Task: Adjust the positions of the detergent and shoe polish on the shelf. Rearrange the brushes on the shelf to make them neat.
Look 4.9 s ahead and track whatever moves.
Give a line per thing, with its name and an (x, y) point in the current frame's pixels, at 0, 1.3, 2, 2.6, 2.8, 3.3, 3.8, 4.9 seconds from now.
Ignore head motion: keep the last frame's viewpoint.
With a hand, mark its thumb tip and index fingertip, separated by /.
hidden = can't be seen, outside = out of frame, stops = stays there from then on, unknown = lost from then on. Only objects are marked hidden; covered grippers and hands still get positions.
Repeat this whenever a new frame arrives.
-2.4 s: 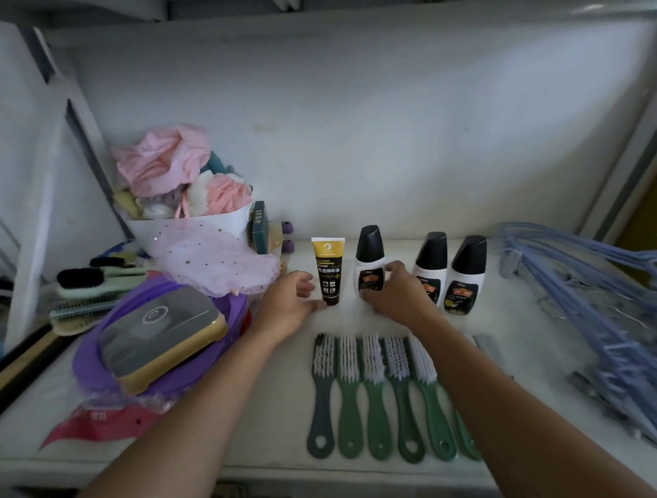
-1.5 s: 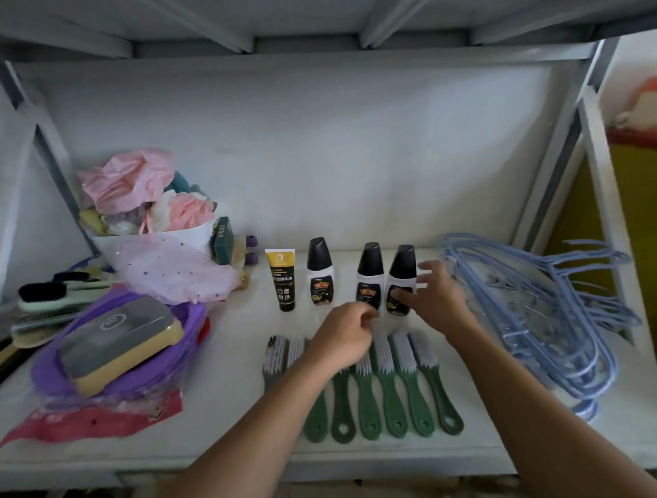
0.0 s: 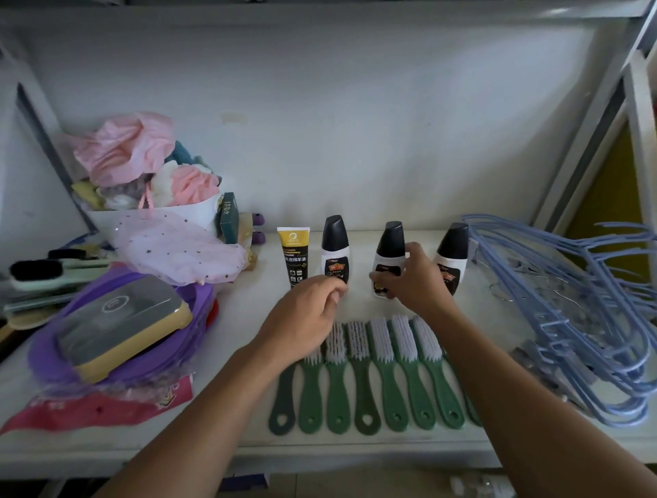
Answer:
white shoe polish bottle with black cap: (451, 260) (451, 260) (451, 260) (447, 257) (435, 255) (427, 251) (430, 252) (434, 254)
left hand: (335, 291)/(346, 288) (322, 296)/(327, 305) (332, 295)/(337, 301) (329, 300)/(332, 309) (327, 303)/(326, 313) (330, 306)/(329, 316) (324, 305)/(322, 316) (341, 376)/(319, 330)
right hand: (374, 272)/(396, 251) (366, 275)/(381, 265) (407, 267)/(411, 265) (421, 277)/(440, 278) (410, 277)/(426, 279) (407, 276)/(418, 273) (410, 278)/(422, 271) (415, 370)/(429, 311)

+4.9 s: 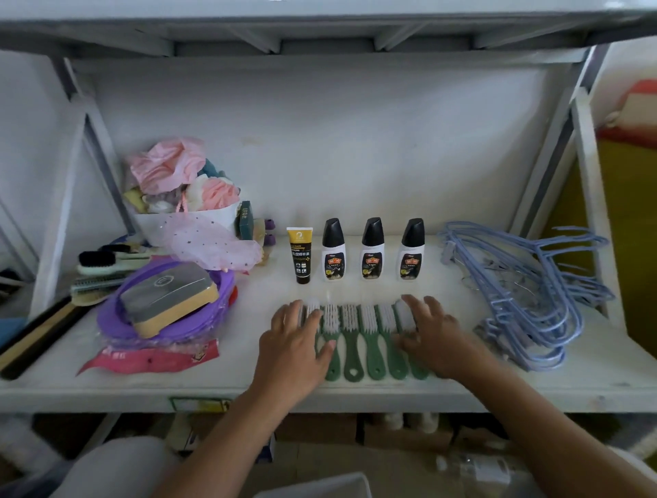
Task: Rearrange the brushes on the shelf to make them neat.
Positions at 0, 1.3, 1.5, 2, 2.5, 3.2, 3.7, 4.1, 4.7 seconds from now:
dark gray-green scrub brush: hidden (295, 316) (294, 313) (301, 310) (301, 307) hidden hidden (281, 332) (287, 322)
green scrub brush: (332, 341) (332, 341) (329, 330) (336, 324) (337, 324) (337, 322) (336, 321) (324, 319) (328, 319)
dark green scrub brush: (351, 341) (351, 341) (349, 331) (353, 325) (353, 325) (353, 323) (350, 322) (340, 319) (346, 320)
green scrub brush: (371, 340) (371, 340) (368, 330) (360, 319) (362, 319) stops
green scrub brush: (390, 339) (390, 339) (386, 329) (375, 322) (379, 323) (381, 322) stops
green scrub brush: (409, 335) (408, 333) (406, 328) (394, 321) (396, 321) (395, 314) (400, 313) stops
dark green scrub brush: hidden (427, 335) (423, 330) (411, 323) (413, 323) hidden hidden hidden hidden
left hand: (333, 336)/(318, 303) (322, 324)/(288, 301) (321, 320)/(288, 300) (325, 312)/(290, 295) (327, 313)/(295, 298) (362, 322)/(311, 287) (361, 318)/(311, 287) (345, 317)/(301, 286) (348, 317)/(308, 283)
right hand: (391, 334)/(405, 291) (391, 325)/(422, 298) (389, 319)/(420, 294) (385, 310)/(408, 299) (386, 311)/(408, 297) (371, 317)/(403, 282) (376, 315)/(407, 283) (378, 315)/(409, 282) (376, 315)/(404, 283)

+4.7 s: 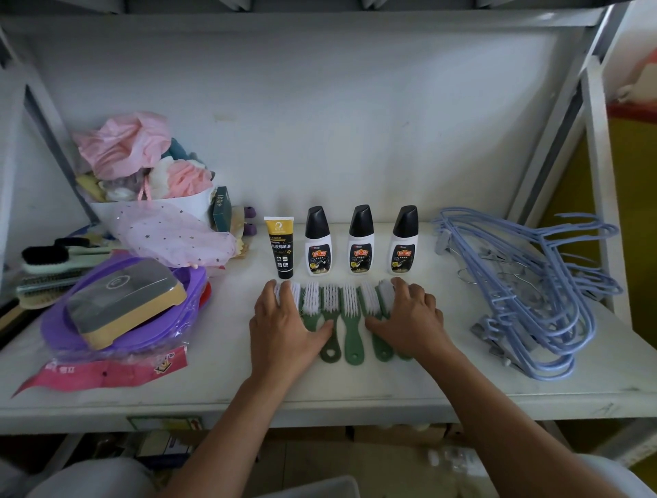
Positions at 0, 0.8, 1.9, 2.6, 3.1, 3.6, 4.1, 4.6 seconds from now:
dark gray-green scrub brush: (264, 325) (272, 309) (265, 312) (267, 314) (269, 329) stops
green scrub brush: (292, 313) (292, 323) (283, 324) (289, 328) stops
left hand: (333, 319)/(288, 280) (296, 313)/(287, 293) (289, 315)/(261, 295) (285, 296)/(258, 291) (262, 301)/(268, 292) (277, 329)/(279, 279) (279, 321)/(275, 279) (279, 321)/(276, 280)
right hand: (364, 315)/(395, 278) (366, 319)/(394, 280) (366, 322)/(393, 283) (420, 305)/(413, 280) (419, 304)/(408, 288) (393, 314)/(394, 278) (400, 315)/(399, 282) (398, 317)/(397, 283)

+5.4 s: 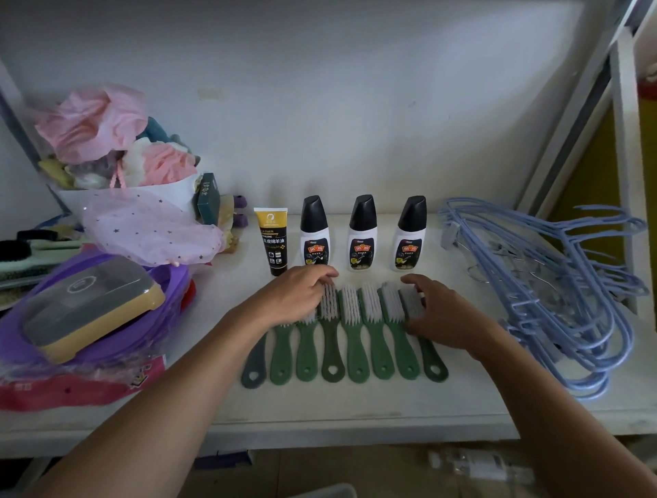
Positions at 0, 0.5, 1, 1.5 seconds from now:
left hand: (317, 282)/(336, 273) (319, 286)/(340, 275) (221, 303)/(241, 295) (254, 317)/(265, 307)
right hand: (396, 323)/(401, 277) (400, 321)/(403, 276) (413, 307)/(412, 279) (423, 307)/(418, 282)

